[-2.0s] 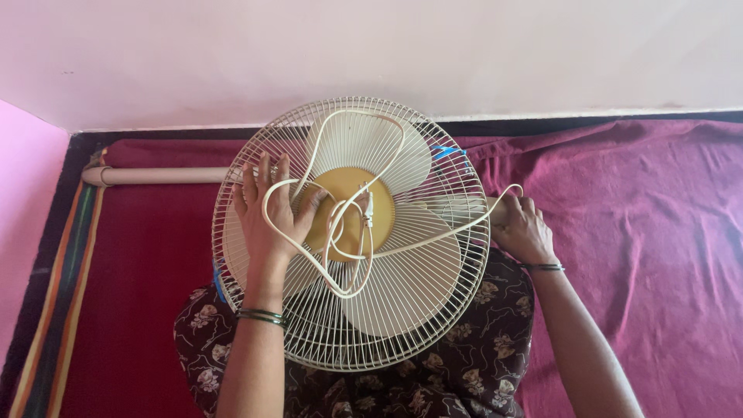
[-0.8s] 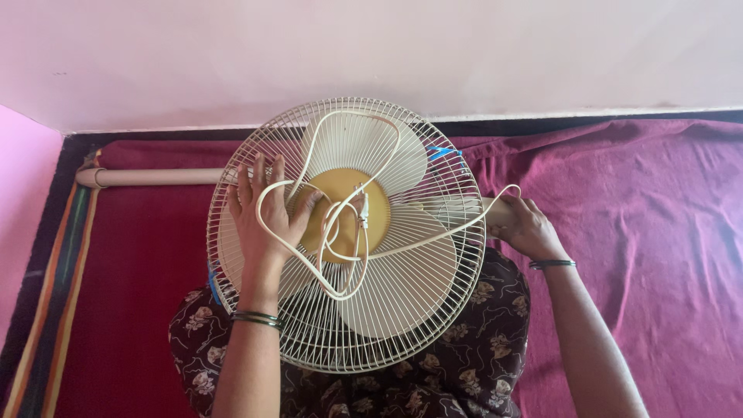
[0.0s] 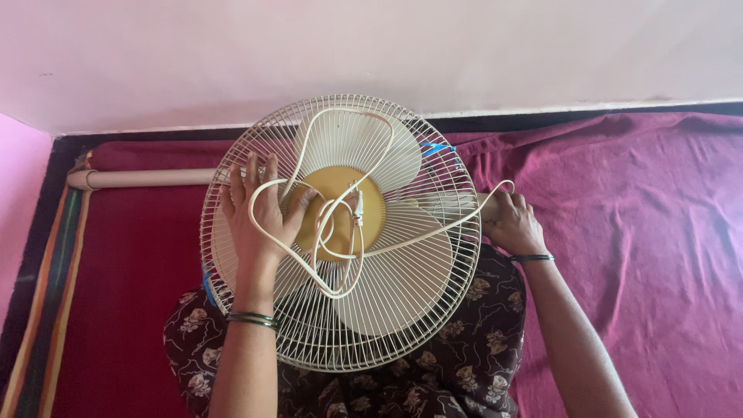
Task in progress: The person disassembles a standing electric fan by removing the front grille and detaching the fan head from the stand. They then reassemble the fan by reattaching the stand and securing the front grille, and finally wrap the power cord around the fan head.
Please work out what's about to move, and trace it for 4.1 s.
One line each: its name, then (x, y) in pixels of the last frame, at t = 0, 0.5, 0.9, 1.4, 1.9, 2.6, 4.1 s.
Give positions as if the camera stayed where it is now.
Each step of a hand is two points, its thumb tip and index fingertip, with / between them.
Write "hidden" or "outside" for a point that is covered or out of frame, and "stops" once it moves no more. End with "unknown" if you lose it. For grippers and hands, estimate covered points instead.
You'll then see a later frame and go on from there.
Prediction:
white fan head with wire grille: (341, 230) (342, 231) (343, 230) (343, 230) (342, 230) (341, 232) (339, 246)
white power cord with plug: (331, 214) (331, 214) (331, 214) (331, 214) (331, 214) (331, 214) (348, 186)
left hand: (312, 193)/(269, 156) (311, 194)/(269, 158) (311, 193)/(269, 157) (312, 195)/(269, 157) (312, 193)/(268, 158) (311, 197)/(255, 156) (315, 243)/(295, 200)
right hand: (486, 224)/(497, 188) (507, 220)/(508, 191) (501, 226)/(506, 194) (491, 226)/(502, 191) (485, 226)/(498, 189) (483, 224)/(499, 186) (346, 250)/(349, 200)

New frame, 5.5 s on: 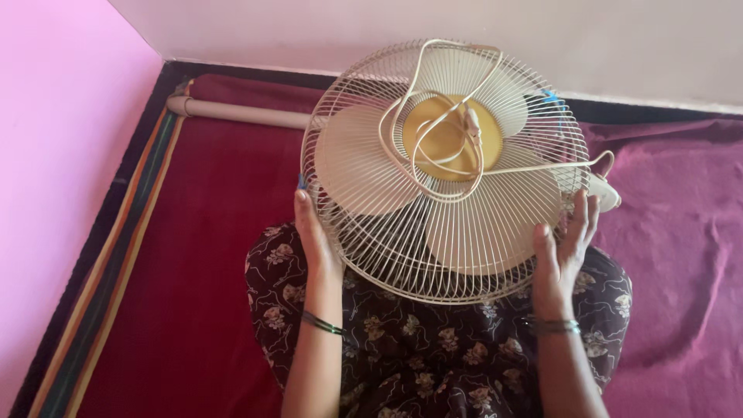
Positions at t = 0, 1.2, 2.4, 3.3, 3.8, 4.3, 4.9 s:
white fan head with wire grille: (447, 170) (440, 165) (433, 159) (413, 137) (405, 134) (404, 132) (398, 145)
left hand: (303, 193)/(301, 186) (401, 285)/(354, 255) (288, 170)/(294, 157) (298, 169)/(295, 156) (298, 171)/(283, 164) (286, 168)/(280, 165) (304, 168)/(292, 146)
right hand: (534, 229)/(582, 187) (464, 300)/(500, 227) (460, 180)/(476, 128) (351, 161)/(356, 117) (309, 131)/(313, 97) (277, 151)/(268, 136) (303, 138)/(281, 119)

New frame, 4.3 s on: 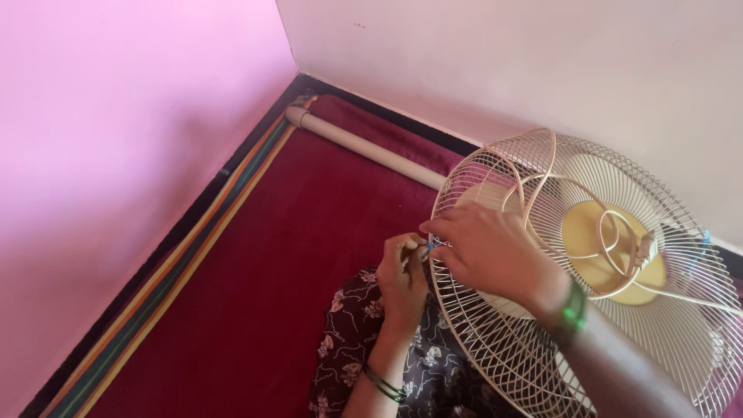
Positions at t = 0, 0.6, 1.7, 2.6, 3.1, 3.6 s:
white fan head with wire grille: (586, 276) (600, 303) (592, 326) stops
white power cord with plug: (569, 221) (569, 221) (563, 267) stops
left hand: (418, 247)/(416, 244) (484, 285)/(471, 253) (618, 291)/(566, 284) (600, 282)/(560, 293) stops
right hand: (440, 243)/(429, 221) (480, 245)/(462, 218) (692, 293)/(612, 297) (682, 302)/(608, 303) (686, 303)/(611, 307) (692, 307)/(611, 307)

